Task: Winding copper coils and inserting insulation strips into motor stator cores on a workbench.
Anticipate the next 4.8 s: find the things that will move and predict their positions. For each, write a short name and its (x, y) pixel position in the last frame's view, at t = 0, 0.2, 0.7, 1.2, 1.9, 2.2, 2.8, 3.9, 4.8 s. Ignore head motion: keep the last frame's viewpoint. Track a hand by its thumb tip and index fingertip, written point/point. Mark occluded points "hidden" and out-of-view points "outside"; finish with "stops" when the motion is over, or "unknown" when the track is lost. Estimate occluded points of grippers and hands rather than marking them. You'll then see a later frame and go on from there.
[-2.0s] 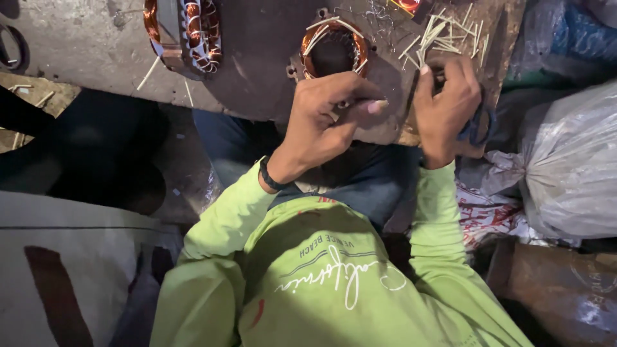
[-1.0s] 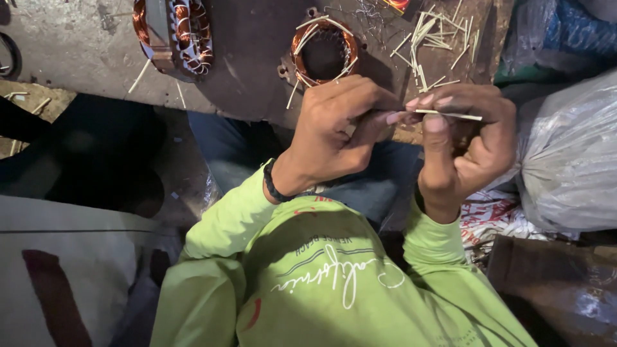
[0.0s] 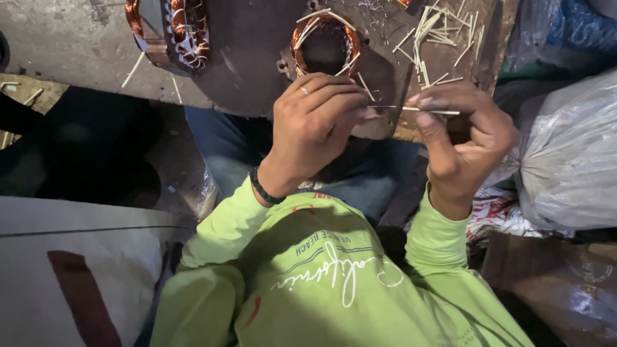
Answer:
copper-wound stator with white sleeves: (325, 46) (325, 46) (325, 46) (325, 46) (325, 46) (325, 46) (325, 46) (140, 13) (144, 8)
copper-wound stator with white sleeves: (169, 31) (169, 31) (169, 31) (169, 31) (169, 31) (169, 31) (169, 31) (61, 13) outside
thin white insulation sleeve: (430, 111) (409, 111) hidden hidden hidden hidden hidden hidden hidden
left hand: (369, 113)/(364, 96) (371, 116)/(368, 103) (375, 154)/(389, 140) (322, 133)/(337, 98) (315, 85)/(341, 93) (331, 87)/(336, 85) (312, 95)/(297, 86) (44, 29)/outside (229, 148)/(210, 138)
right hand: (420, 110)/(430, 104) (397, 109)/(400, 104) (360, 130)/(362, 107) (358, 121)/(347, 113) (344, 108)/(348, 100) (387, 95)/(395, 72) (320, 113)/(390, 21) (139, 63)/outside unknown

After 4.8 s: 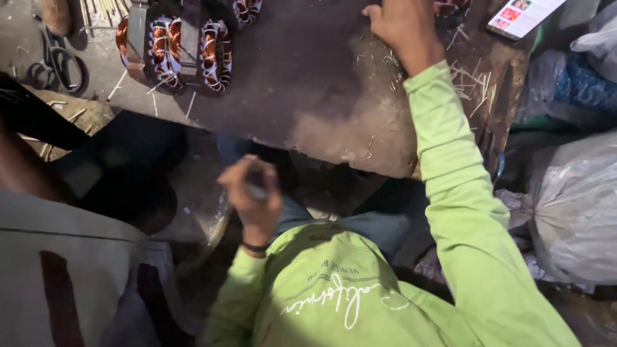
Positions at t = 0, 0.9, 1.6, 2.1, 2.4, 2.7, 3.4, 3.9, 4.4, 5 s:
bare copper-wound stator: hidden hidden (377, 91) (377, 90) (393, 88) (388, 91) stops
left hand: (263, 170)/(249, 160) (322, 184)/(322, 173) (335, 133)/(348, 118) (334, 135)/(354, 119) (367, 136)/(376, 116) (334, 154)/(337, 134) (365, 162)/(368, 143) (369, 180)/(376, 190) (357, 164)/(358, 132) (378, 185)/(383, 186)

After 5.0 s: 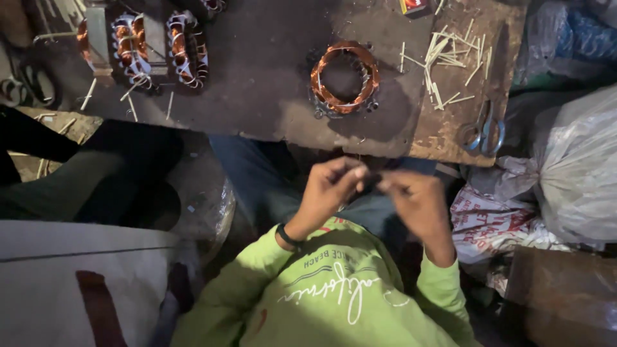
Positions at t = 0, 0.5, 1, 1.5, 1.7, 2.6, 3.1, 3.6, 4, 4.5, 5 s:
left hand: (358, 171)/(364, 171) (348, 210)/(353, 199) (328, 182)/(335, 156) (322, 133)/(334, 124) (240, 127)/(231, 110) (310, 147)/(309, 129) (306, 130)/(314, 116) (347, 170)/(354, 169) (330, 140)/(348, 130) (365, 181)/(373, 183) (334, 146)/(353, 131)
right hand: (374, 193)/(376, 187) (335, 150)/(348, 128) (372, 153)/(362, 164) (383, 125)/(382, 105) (356, 126)/(370, 97) (339, 137)/(347, 119) (364, 184)/(366, 182) (343, 138)/(342, 124) (359, 176)/(357, 169) (364, 137)/(364, 124) (376, 168)/(369, 170)

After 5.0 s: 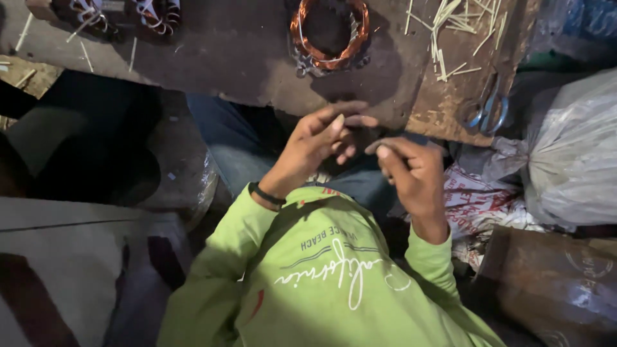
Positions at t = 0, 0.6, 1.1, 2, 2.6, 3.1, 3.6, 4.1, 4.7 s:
left hand: (341, 123)/(361, 108) (370, 172)/(376, 181) (351, 168)/(353, 154) (354, 119)/(366, 106) (295, 132)/(265, 83) (278, 104)/(269, 71) (324, 131)/(329, 113) (366, 143)/(374, 148) (336, 124)/(336, 93)
right hand: (382, 149)/(373, 151) (401, 120)/(392, 111) (384, 135)/(373, 140) (396, 153)/(382, 152) (339, 126)/(361, 90) (366, 97)/(367, 78) (378, 105)/(385, 97) (403, 118)/(400, 108) (384, 142)/(375, 140)

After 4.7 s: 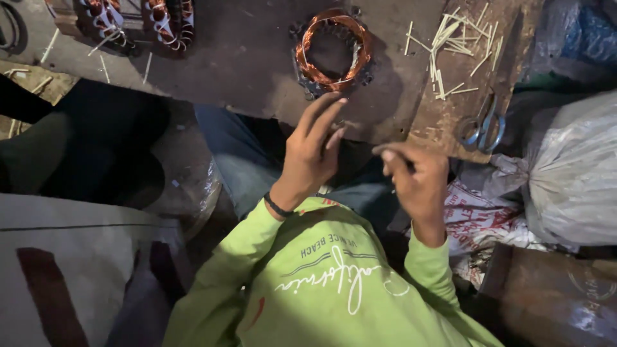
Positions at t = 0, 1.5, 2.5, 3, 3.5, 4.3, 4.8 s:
left hand: (340, 131)/(342, 101) (324, 148)/(293, 98) (319, 134)/(317, 114) (348, 130)/(351, 107) (370, 130)/(380, 135) (311, 102)/(311, 92) (339, 123)/(351, 128)
right hand: (387, 150)/(379, 148) (349, 106)/(368, 73) (344, 123)/(345, 109) (382, 137)/(381, 137) (394, 157)/(390, 156) (364, 136)/(364, 135) (381, 138)/(375, 130)

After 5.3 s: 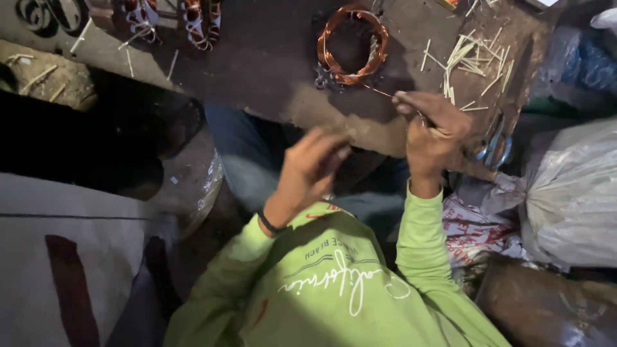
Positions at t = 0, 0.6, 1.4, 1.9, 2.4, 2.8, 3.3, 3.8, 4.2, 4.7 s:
bare copper-wound stator: (353, 45) (353, 45) (353, 45) (359, 57) stops
left hand: (344, 153)/(349, 136) (360, 125)/(376, 113) (302, 104)/(259, 36) (336, 102)/(354, 85) (260, 100)/(265, 101) (333, 134)/(321, 102) (354, 132)/(363, 141) (371, 151)/(377, 160) (361, 174)/(373, 160) (353, 118)/(383, 99)
right hand: (410, 108)/(399, 92) (472, 185)/(468, 169) (329, 147)/(337, 123) (406, 111)/(412, 106) (340, 152)/(379, 118) (389, 129)/(394, 123) (416, 136)/(408, 125) (407, 106)/(412, 94) (363, 115)/(379, 93) (376, 115)/(381, 110)

